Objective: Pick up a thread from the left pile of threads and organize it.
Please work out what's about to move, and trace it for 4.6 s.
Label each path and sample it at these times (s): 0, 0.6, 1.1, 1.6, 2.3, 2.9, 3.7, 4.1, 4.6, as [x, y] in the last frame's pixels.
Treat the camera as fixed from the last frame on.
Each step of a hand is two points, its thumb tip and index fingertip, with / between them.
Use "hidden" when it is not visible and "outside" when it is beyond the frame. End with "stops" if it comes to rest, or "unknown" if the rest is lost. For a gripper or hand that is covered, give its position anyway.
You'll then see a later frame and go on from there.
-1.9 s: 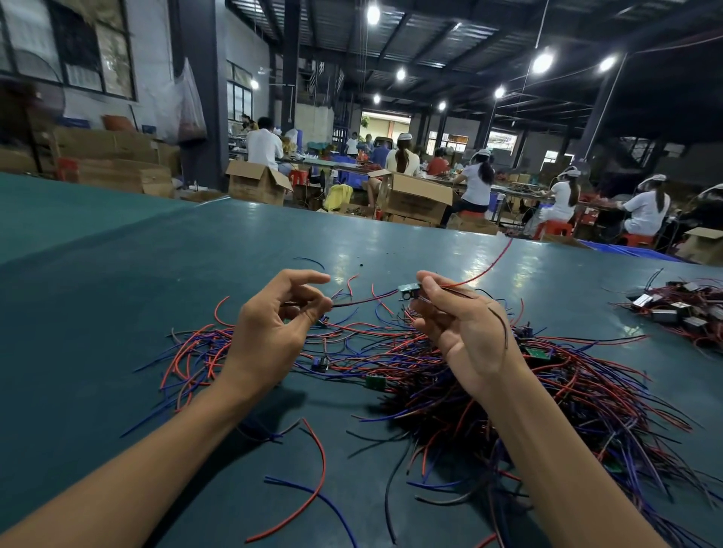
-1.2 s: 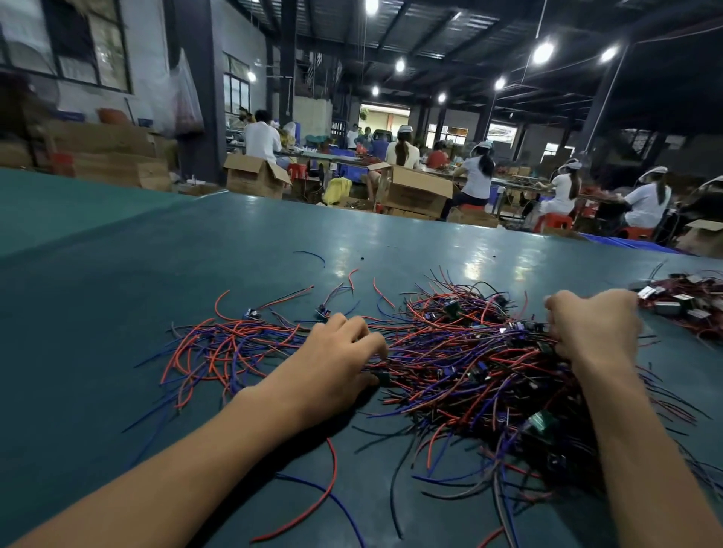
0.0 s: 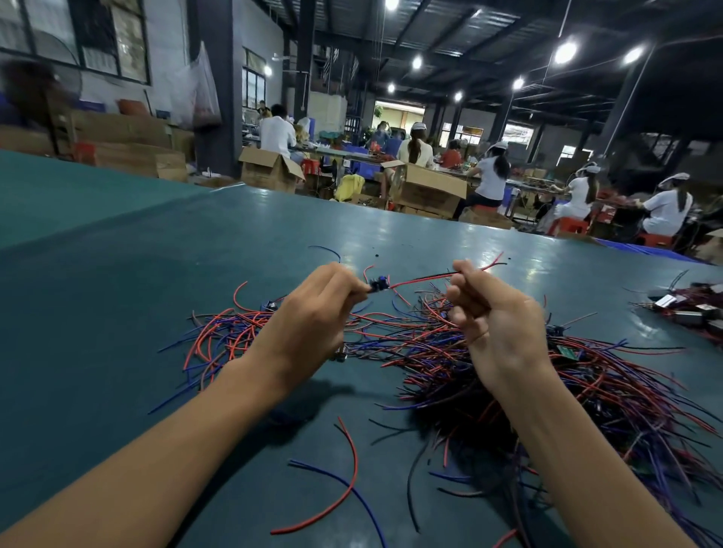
small circuit board with wires: [380, 284] [410, 300] [472, 271] [481, 306] [432, 292] [482, 310] stops
small circuit board with wires: [339, 355] [339, 355] [339, 355] [339, 355] [345, 322] [352, 287] [364, 300] [355, 274] [379, 293]
left hand: [357, 290]/[358, 290] [379, 306]/[377, 301] [344, 294]/[343, 295] [349, 321]/[348, 317] [360, 350]/[344, 346] [370, 289]/[352, 282] [384, 306]/[375, 294] [352, 271]/[374, 276] [376, 289]/[394, 297]
right hand: [459, 266]/[450, 272] [407, 286]/[405, 290] [478, 274]/[459, 263] [465, 304]/[461, 298] [416, 297]/[434, 289] [467, 304]/[452, 302] [517, 259]/[501, 260] [440, 271]/[424, 294] [368, 312]/[353, 334]

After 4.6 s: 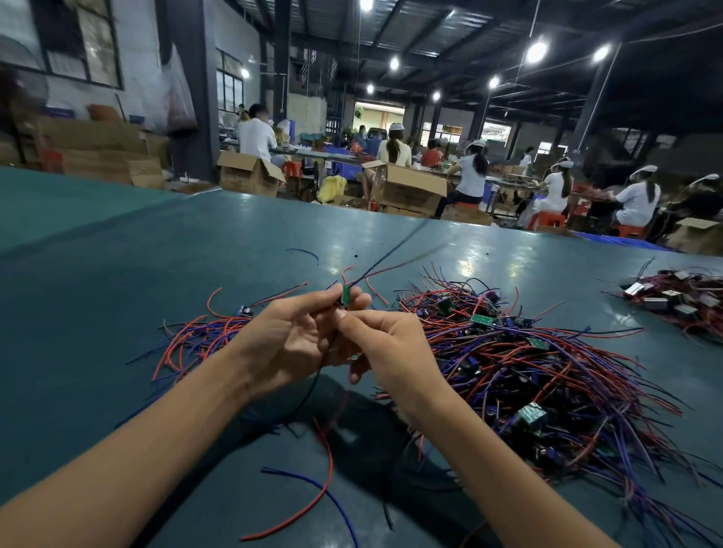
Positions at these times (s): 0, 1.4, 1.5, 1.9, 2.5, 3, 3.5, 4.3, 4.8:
small circuit board with wires: [346, 294] [352, 295] [392, 276] [522, 319] [516, 324] stops
small circuit board with wires: [316, 309] [316, 309] [316, 309] [316, 309] [319, 314] [309, 270] [350, 292] [386, 295] [367, 290]
left hand: [345, 290]/[363, 297] [335, 301]/[328, 277] [309, 291]/[300, 280] [286, 315]/[280, 309] [325, 305]/[315, 316] [295, 264]/[300, 257] [341, 298]/[344, 289] [289, 265]/[300, 270] [259, 275]/[268, 267]
right hand: [338, 313]/[324, 336] [379, 283]/[366, 285] [421, 258]/[410, 265] [527, 294]/[539, 318] [382, 308]/[411, 333] [350, 322]/[350, 332] [376, 289]/[374, 306] [385, 287]/[383, 297] [380, 295]/[380, 278]

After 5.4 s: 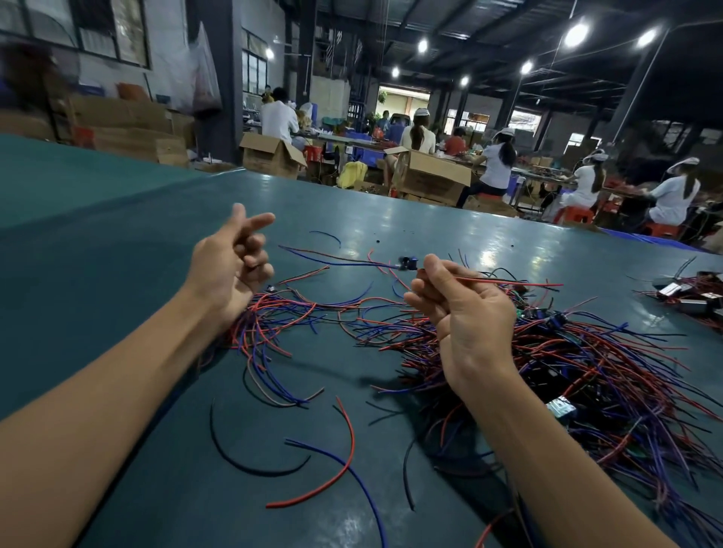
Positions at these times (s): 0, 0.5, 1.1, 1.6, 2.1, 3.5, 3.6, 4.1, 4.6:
small circuit board with wires: [408, 263] [553, 313] stops
small circuit board with wires: [271, 289] [263, 288] [309, 244] [369, 280] [366, 291] [374, 287] [365, 280] [297, 234] [335, 258]
left hand: [243, 207]/[272, 222] [289, 292]/[273, 285] [310, 246]/[318, 243] [362, 285]/[380, 279] [367, 279]/[361, 294] [381, 272]/[375, 263] [369, 266]/[364, 261] [295, 229]/[319, 237] [333, 250]/[340, 252]
right hand: [425, 265]/[428, 269] [631, 297]/[646, 285] [394, 260]/[386, 272] [391, 283]/[382, 272] [361, 312]/[370, 280] [369, 297]/[351, 317] [368, 297]/[350, 320] [369, 293]/[348, 330] [391, 287]/[364, 315]

